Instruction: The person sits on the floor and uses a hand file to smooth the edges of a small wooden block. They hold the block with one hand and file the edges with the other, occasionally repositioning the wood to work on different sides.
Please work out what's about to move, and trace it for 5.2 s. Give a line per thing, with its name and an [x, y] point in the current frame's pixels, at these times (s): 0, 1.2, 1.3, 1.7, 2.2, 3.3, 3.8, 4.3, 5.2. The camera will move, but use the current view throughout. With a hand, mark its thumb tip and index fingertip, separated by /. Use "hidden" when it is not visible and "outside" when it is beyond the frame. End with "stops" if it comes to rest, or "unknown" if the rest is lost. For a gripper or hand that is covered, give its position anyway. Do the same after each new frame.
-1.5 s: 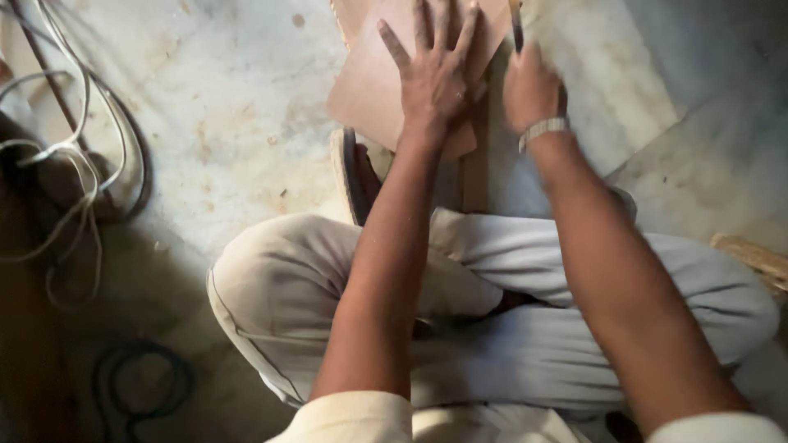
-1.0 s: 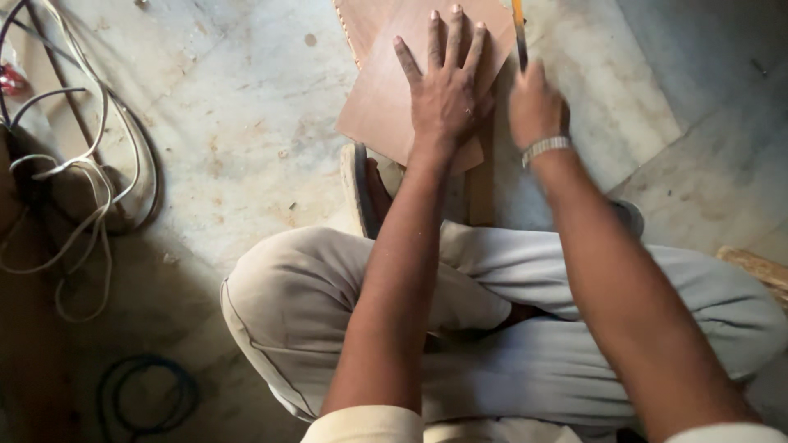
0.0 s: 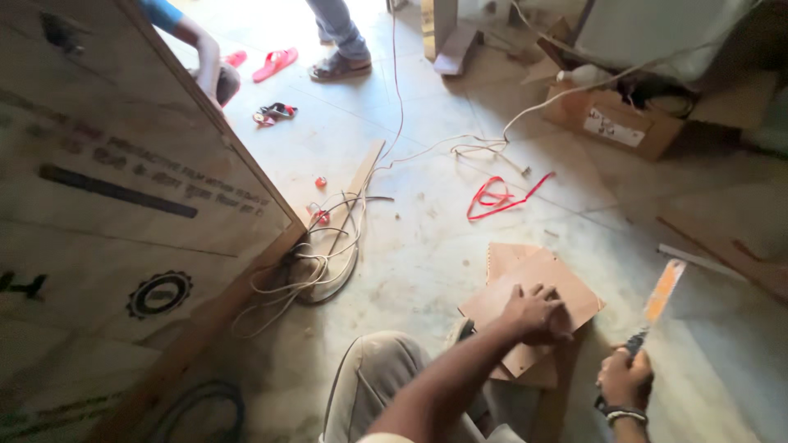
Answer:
rectangular plywood piece with white back: [529, 311] [569, 295] [570, 293] [594, 292] [619, 342] [603, 345] [576, 328] [525, 323] [532, 321]
orange and black saw blade: [653, 314] [645, 304] [649, 306] [692, 313] [717, 315] [707, 347] [693, 333] [661, 316] [624, 337]
left hand: [564, 341]/[558, 298] [552, 292]/[527, 276] [558, 282]/[526, 275] [562, 252]/[546, 266] [587, 292]/[564, 314] [624, 365]/[619, 344] [588, 310]/[588, 305] [591, 330]/[599, 323] [534, 307]/[498, 263]
right hand: [623, 349]/[615, 349] [616, 323]/[610, 320] [625, 323]/[620, 317] [674, 316]/[670, 304] [718, 316]/[708, 306] [675, 333]/[674, 331] [649, 322]/[649, 330] [606, 337]/[603, 346] [594, 355]/[593, 351]

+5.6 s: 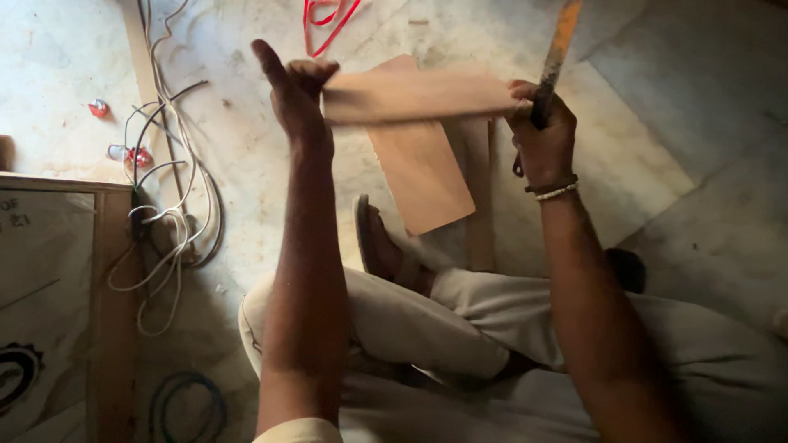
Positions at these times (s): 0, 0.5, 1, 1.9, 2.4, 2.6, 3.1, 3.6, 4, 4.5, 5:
rectangular plywood piece with white back: [421, 96] [423, 111] [409, 124] [411, 121] [411, 118] [412, 120] [419, 133] [416, 129] [421, 125] [408, 126] [410, 121]
orange and black saw blade: [550, 71] [525, 85] [515, 95] [496, 86] [496, 89] [495, 109] [527, 115] [501, 87] [549, 163] [490, 79] [518, 151]
left hand: [277, 51]/[320, 80] [392, 147]/[345, 116] [416, 150]/[372, 91] [462, 126]/[411, 73] [463, 121]/[407, 70] [464, 119]/[407, 70] [467, 118]/[407, 74] [463, 115]/[405, 74] [463, 108]/[403, 69] [453, 109]/[392, 72] [452, 94]/[390, 64]
right hand: [513, 114]/[515, 97] [516, 129]/[516, 128] [489, 121]/[493, 117] [494, 138]/[506, 126] [490, 134]/[501, 126] [495, 164]/[508, 157] [521, 158]/[523, 159] [499, 126]/[510, 124] [541, 207]/[549, 209] [492, 112]/[501, 113] [530, 199]/[540, 201]

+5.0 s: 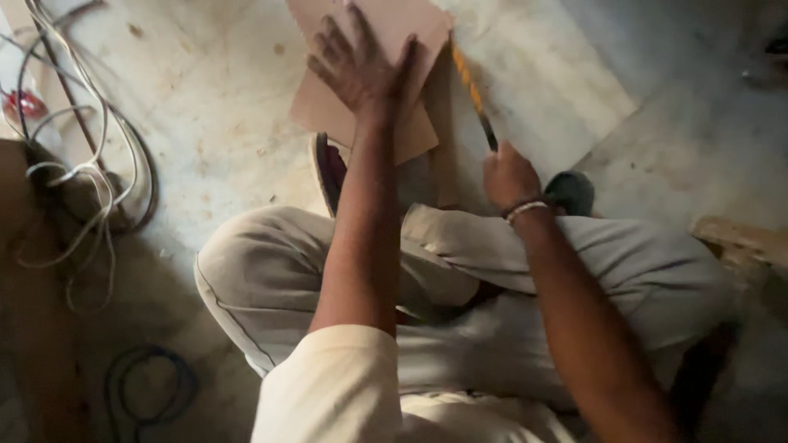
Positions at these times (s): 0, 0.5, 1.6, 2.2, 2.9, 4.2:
rectangular plywood piece with white back: [372, 68] [365, 62] [370, 64] [359, 66] [364, 60] [378, 51]
orange and black saw blade: [477, 101] [446, 11] [466, 19] [450, 54] [461, 15] [463, 33]
left hand: [416, 38]/[348, 1] [406, 38]/[338, 5] [403, 52]/[336, 19] [394, 43]/[329, 18] [417, 46]/[357, 10] [421, 45]/[360, 1]
right hand: [490, 148]/[497, 151] [450, 55]/[449, 61] [469, 59]/[467, 62] [454, 96]/[463, 86] [464, 62]/[466, 62] [471, 80]/[473, 86]

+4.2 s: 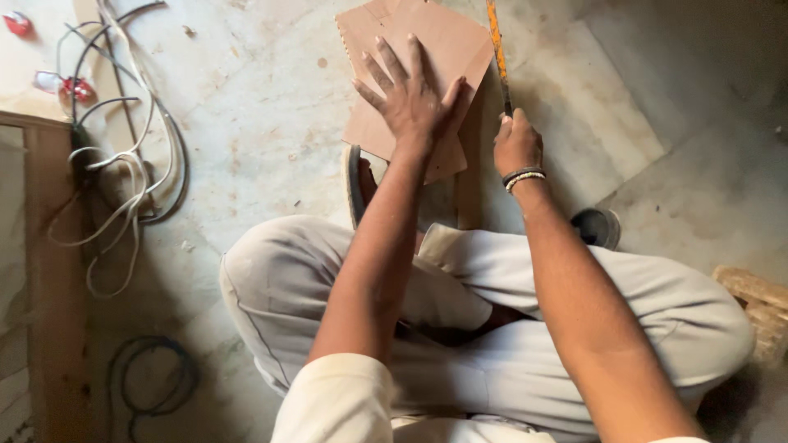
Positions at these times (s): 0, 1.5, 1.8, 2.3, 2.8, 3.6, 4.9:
rectangular plywood piece with white back: [416, 84] [415, 87] [426, 89] [441, 99] [452, 94] [428, 101] hidden
orange and black saw blade: [502, 71] [500, 47] [561, 123] [589, 102] [565, 92] [542, 77] [506, 58]
left hand: [459, 82]/[405, 35] [463, 74]/[400, 33] [470, 85]/[400, 40] [465, 128]/[451, 84] [445, 121]/[443, 106] [461, 118]/[454, 111] unknown
right hand: [505, 118]/[505, 124] [502, 70]/[509, 76] [562, 168]/[559, 176] [581, 148]/[568, 157] [561, 135]/[551, 144] [533, 127]/[525, 124] [507, 80]/[511, 82]

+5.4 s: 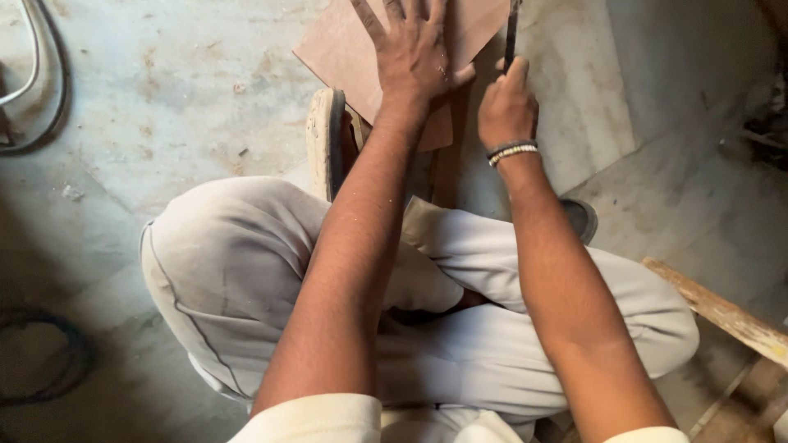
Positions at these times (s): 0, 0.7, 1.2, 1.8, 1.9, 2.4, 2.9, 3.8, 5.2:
rectangular plywood piece with white back: [404, 39] [406, 37] [407, 22] [406, 25] [408, 15] [412, 25] [405, 24] [386, 19] [398, 44]
orange and black saw blade: [512, 31] [513, 34] [509, 26] [502, 16] [504, 21] outside [495, 35] [488, 38] [584, 161]
left hand: [469, 69]/outside [475, 60]/outside [475, 54]/outside [476, 52]/outside [476, 47]/outside [476, 61]/outside [472, 50]/outside [449, 35]/outside [464, 71]/outside
right hand: [501, 77]/[508, 62] [501, 93]/[510, 82] [498, 91]/[509, 75] [488, 75]/[508, 53] [490, 87]/[506, 67] [492, 55]/[505, 45] [486, 94]/[501, 74] [481, 94]/[496, 78] [541, 223]/[540, 219]

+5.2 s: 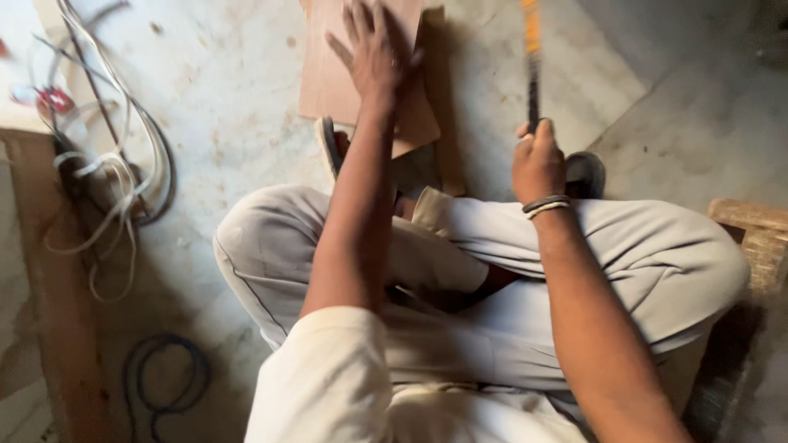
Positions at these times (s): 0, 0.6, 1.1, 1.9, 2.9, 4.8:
rectangular plywood piece with white back: [359, 52] [362, 29] outside [547, 57] [511, 83] hidden
orange and black saw blade: [533, 62] [576, 2] outside outside [592, 28] [447, 65]
left hand: [415, 48]/[379, 0] [398, 38]/[378, 2] outside [565, 143]/[588, 130] [517, 68]/outside unknown
right hand: [526, 132]/[525, 130] [559, 72]/[548, 74] [592, 49]/[576, 48] [559, 90]/[573, 51] [593, 63]/[571, 63] [441, 82]/[447, 80]

